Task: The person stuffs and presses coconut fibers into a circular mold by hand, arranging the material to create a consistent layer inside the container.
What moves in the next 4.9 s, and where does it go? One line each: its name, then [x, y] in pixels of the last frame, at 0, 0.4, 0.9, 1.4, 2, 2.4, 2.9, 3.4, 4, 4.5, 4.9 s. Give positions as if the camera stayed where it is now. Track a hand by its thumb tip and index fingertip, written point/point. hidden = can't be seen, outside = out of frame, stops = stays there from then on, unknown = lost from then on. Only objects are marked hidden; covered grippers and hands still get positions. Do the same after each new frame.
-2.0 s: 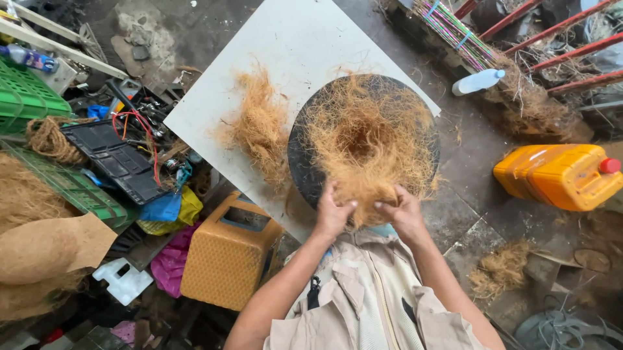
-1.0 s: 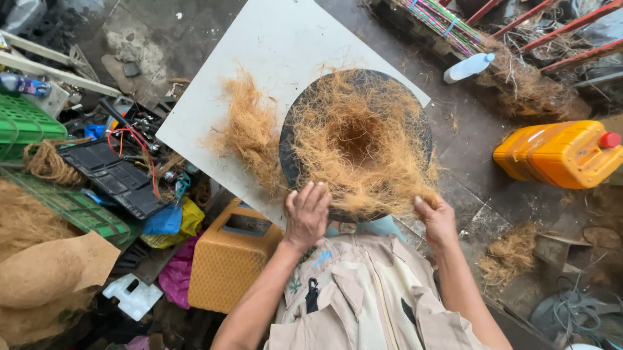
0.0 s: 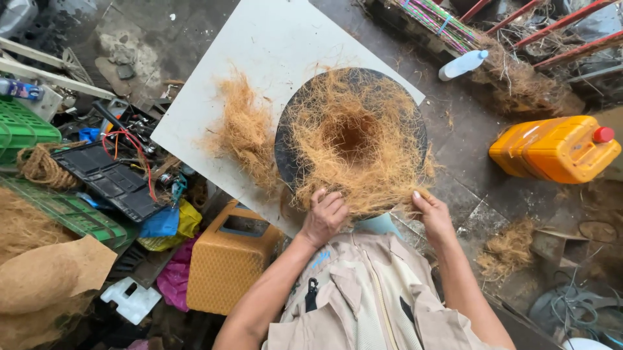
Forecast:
left hand: [348, 210]/[347, 210] [383, 193]/[372, 178] [353, 187]/[353, 186] [380, 206]/[378, 185] [366, 196]/[365, 196] [374, 208]/[391, 188] [400, 205]/[399, 175] [408, 193]/[402, 165] [377, 210]/[371, 198] [339, 219]/[334, 219] [332, 218]/[332, 220]
right hand: [414, 194]/[410, 192] [394, 193]/[393, 189] [407, 181]/[408, 178] [410, 184]/[412, 181] [413, 184]/[416, 182] [415, 181]/[419, 171] [399, 164]/[402, 156] [425, 165]/[425, 161] [502, 130]/[504, 128] [356, 234]/[351, 215] [354, 214]/[354, 211]

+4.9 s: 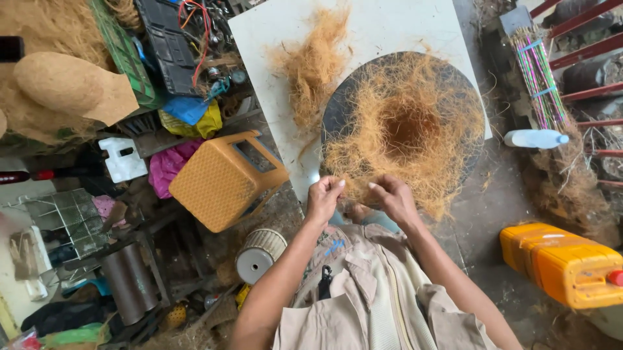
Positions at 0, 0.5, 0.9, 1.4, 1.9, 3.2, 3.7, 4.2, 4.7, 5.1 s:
left hand: [343, 183]/[342, 185] [336, 176]/[336, 177] [321, 163]/[310, 147] [379, 206]/[393, 192] [408, 212]/[434, 181] [436, 214]/[448, 203] [446, 214]/[453, 203] [428, 210]/[427, 187] [344, 155]/[331, 137] [346, 124]/[345, 124]
right hand: [367, 188]/[367, 187] [377, 176]/[376, 177] [378, 190]/[378, 185] [435, 197]/[437, 198] [430, 195]/[436, 187] [441, 204]/[448, 213] [446, 190]/[448, 191] [483, 186]/[497, 171] [409, 164]/[410, 154] [372, 131]/[373, 128]

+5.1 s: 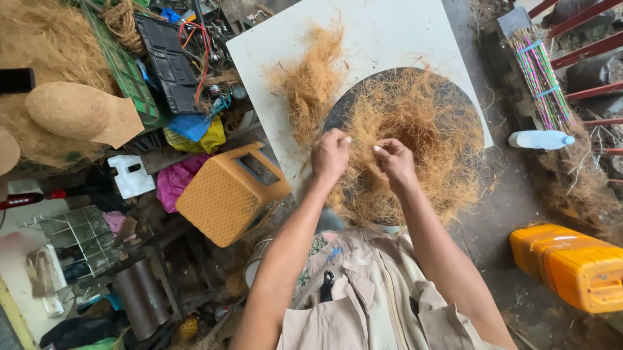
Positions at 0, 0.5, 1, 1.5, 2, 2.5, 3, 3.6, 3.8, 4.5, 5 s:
left hand: [349, 141]/[348, 141] [326, 170]/[313, 166] [333, 183]/[327, 171] [344, 183]/[339, 168] [349, 188]/[353, 186] [337, 179]/[339, 180] [344, 181]/[348, 174] [347, 169]/[358, 148] [348, 144]/[349, 124] [353, 177]/[369, 167] [335, 163]/[340, 160]
right hand: [375, 148]/[376, 145] [345, 188]/[352, 185] [353, 185]/[352, 187] [343, 191]/[349, 185] [355, 190]/[363, 183] [360, 203]/[361, 190] [363, 194]/[370, 187] [398, 198]/[402, 186] [427, 218]/[452, 217] [388, 184]/[399, 160] [417, 194]/[416, 180]

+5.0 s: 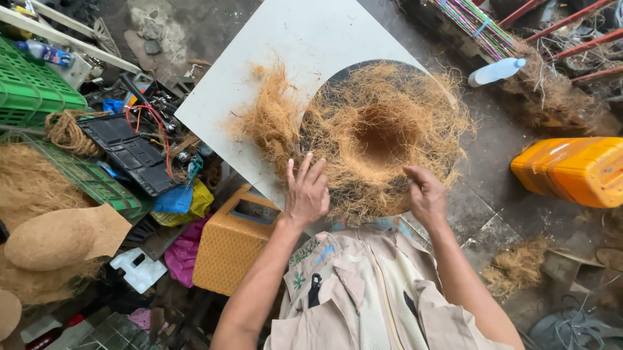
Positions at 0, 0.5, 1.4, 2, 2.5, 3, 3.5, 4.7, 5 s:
loose pile of coconut fiber: [269, 117] [269, 117] [270, 116] [262, 105] [263, 81] [228, 72] [248, 85] stops
tuft of coconut fiber: hidden hidden hidden [279, 74] [267, 75] [362, 79] [360, 117] [368, 123] [376, 117]
left hand: [324, 187]/[327, 183] [349, 197]/[349, 180] [264, 130]/[262, 122] [222, 104]/[218, 99] [261, 86]/[260, 95] [243, 94]/[226, 68] [330, 110]/[332, 111] [356, 117]/[351, 110] [390, 132]/[374, 139]
right hand: [412, 182]/[404, 169] [402, 186]/[394, 182] [279, 129]/[283, 120] [288, 73]/[282, 73] [273, 85]/[268, 78] [376, 88]/[368, 78] [388, 119]/[381, 109] [387, 119]/[386, 121] [385, 119]/[388, 112]

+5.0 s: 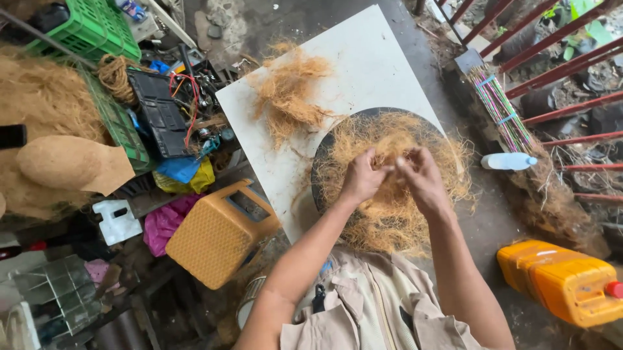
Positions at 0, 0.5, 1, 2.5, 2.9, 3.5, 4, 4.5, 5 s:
tuft of coconut fiber: [391, 154] [382, 168] [374, 170] [368, 224] [373, 224] hidden hidden hidden hidden
left hand: [398, 170]/[383, 172] [378, 171]/[377, 172] [312, 168]/[312, 166] [325, 233]/[328, 232] [344, 229]/[348, 217] [339, 221]/[337, 221] [334, 225]/[330, 223] [346, 222]/[345, 217] [351, 217]/[352, 216]
right hand: [398, 158]/[403, 153] [388, 171]/[387, 163] [430, 168]/[431, 164] [424, 248]/[423, 242] [436, 229]/[438, 229] [362, 226]/[354, 219] [349, 221]/[348, 215] [352, 222]/[356, 219] [356, 219]/[359, 211]

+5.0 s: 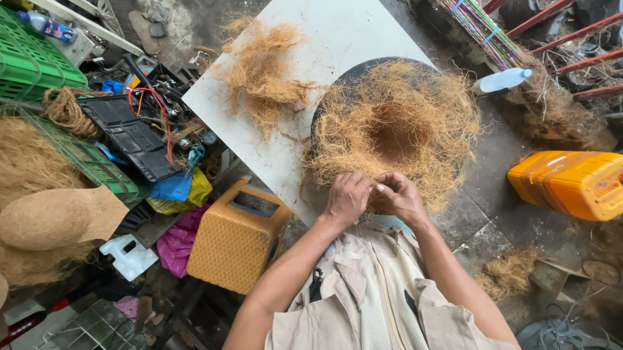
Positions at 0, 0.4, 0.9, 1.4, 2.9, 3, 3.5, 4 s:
left hand: [370, 189]/[370, 187] [360, 181]/[361, 183] [369, 185]/[369, 181] [359, 187]/[361, 183] [354, 197]/[350, 195] [351, 195]/[349, 192] [379, 217]/[388, 188] [397, 224]/[414, 199]
right hand: [376, 189]/[376, 180] [375, 194]/[374, 183] [382, 178]/[381, 179] [494, 159]/[497, 165] [371, 189]/[376, 191] [375, 187]/[380, 188] [427, 201]/[444, 184] [462, 183]/[467, 179]

